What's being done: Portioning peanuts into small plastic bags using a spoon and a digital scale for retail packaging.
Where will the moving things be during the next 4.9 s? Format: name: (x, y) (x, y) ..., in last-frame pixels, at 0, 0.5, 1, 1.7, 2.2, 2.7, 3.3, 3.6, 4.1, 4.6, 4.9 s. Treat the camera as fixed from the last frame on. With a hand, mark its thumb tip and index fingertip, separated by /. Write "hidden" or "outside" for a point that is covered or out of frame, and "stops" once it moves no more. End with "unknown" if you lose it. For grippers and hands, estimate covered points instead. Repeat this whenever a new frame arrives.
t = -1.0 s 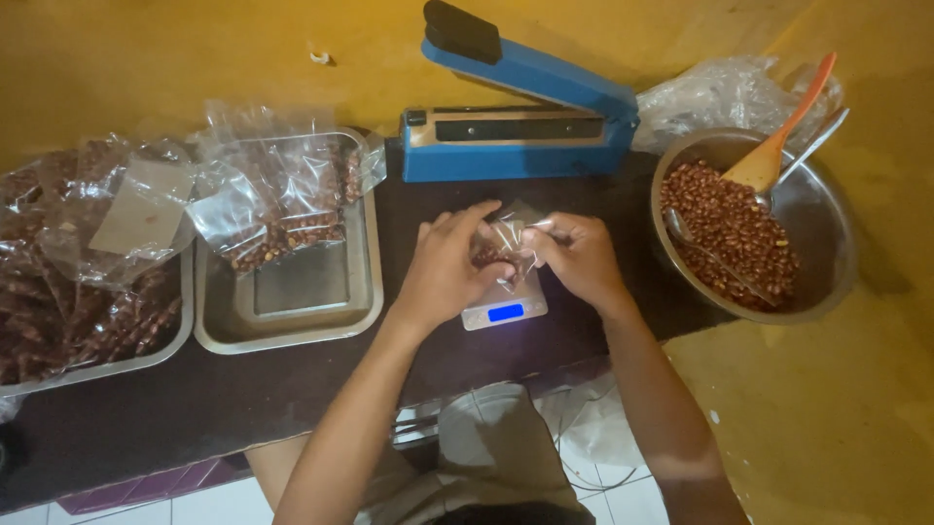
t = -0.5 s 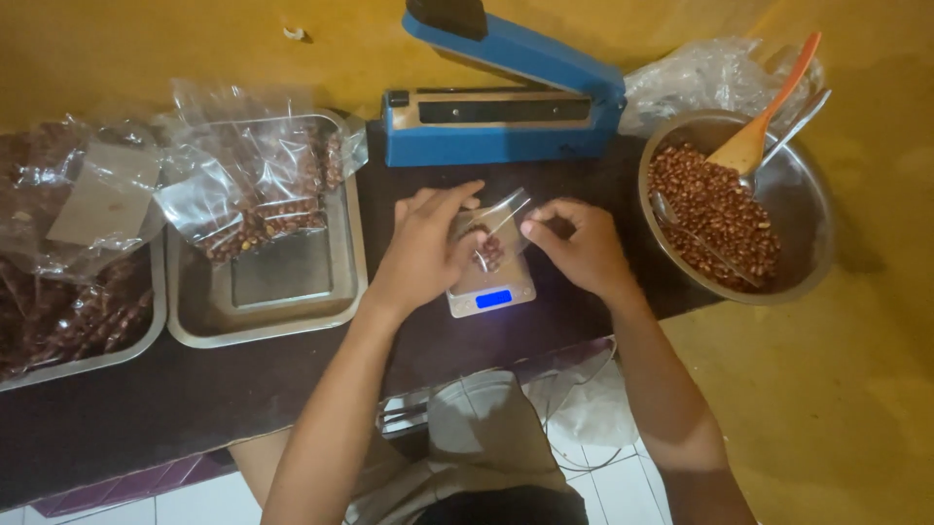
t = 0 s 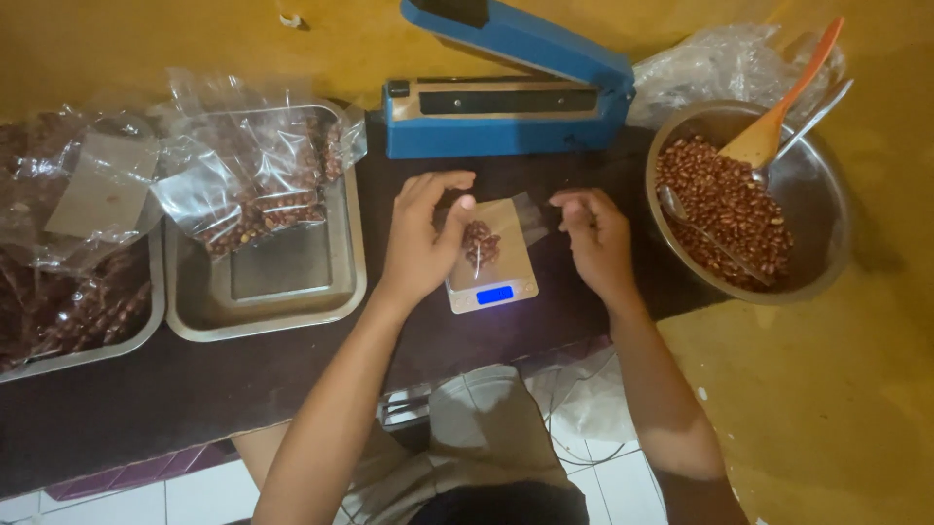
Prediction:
small metal spoon: (692, 225) (692, 225) (692, 225) (681, 221) (709, 211) (712, 211) (711, 211) (713, 213) (709, 213) (727, 208) (686, 207)
left hand: (467, 198)/(476, 180) (459, 193)/(478, 188) (463, 205)/(487, 194) (693, 197)/(655, 152) (683, 225)/(651, 164) (692, 227)/(652, 166) (695, 230)/(654, 165) (697, 228)/(658, 166) (700, 228)/(657, 165) (700, 233)/(663, 162) (604, 223)/(616, 169)
right hand: (572, 199)/(554, 202) (574, 203)/(554, 209) (569, 211)/(560, 204) (711, 242)/(702, 233) (738, 217)/(730, 231) (743, 213)/(734, 232) (749, 221)/(745, 231) (750, 217)/(747, 235) (746, 220)/(743, 231) (776, 222)/(765, 225) (735, 220)/(731, 231)

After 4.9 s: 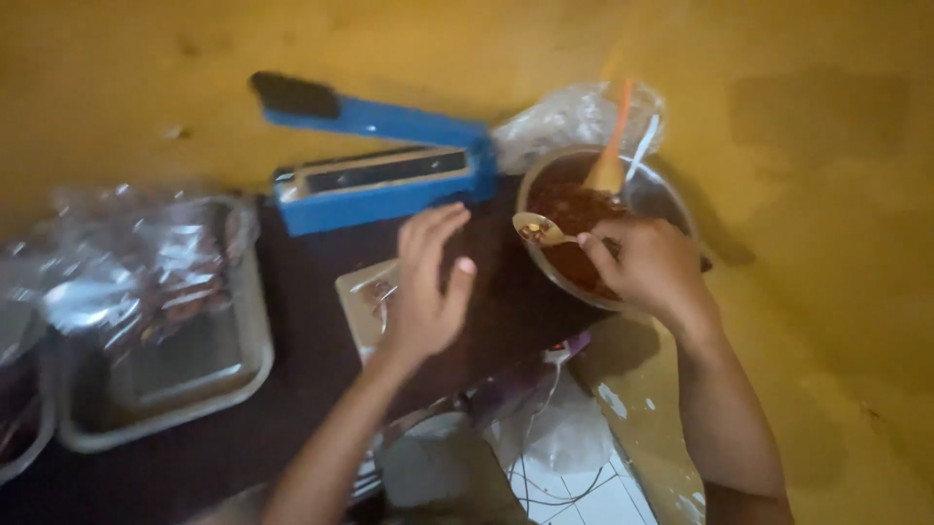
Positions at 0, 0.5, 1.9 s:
small metal spoon: (556, 235) (462, 258) (568, 251)
left hand: (465, 261)/(468, 214) (352, 295)/(375, 259) (545, 318)/(570, 293)
right hand: (587, 240)/(591, 250) (486, 253)/(499, 265) (601, 253)/(595, 255)

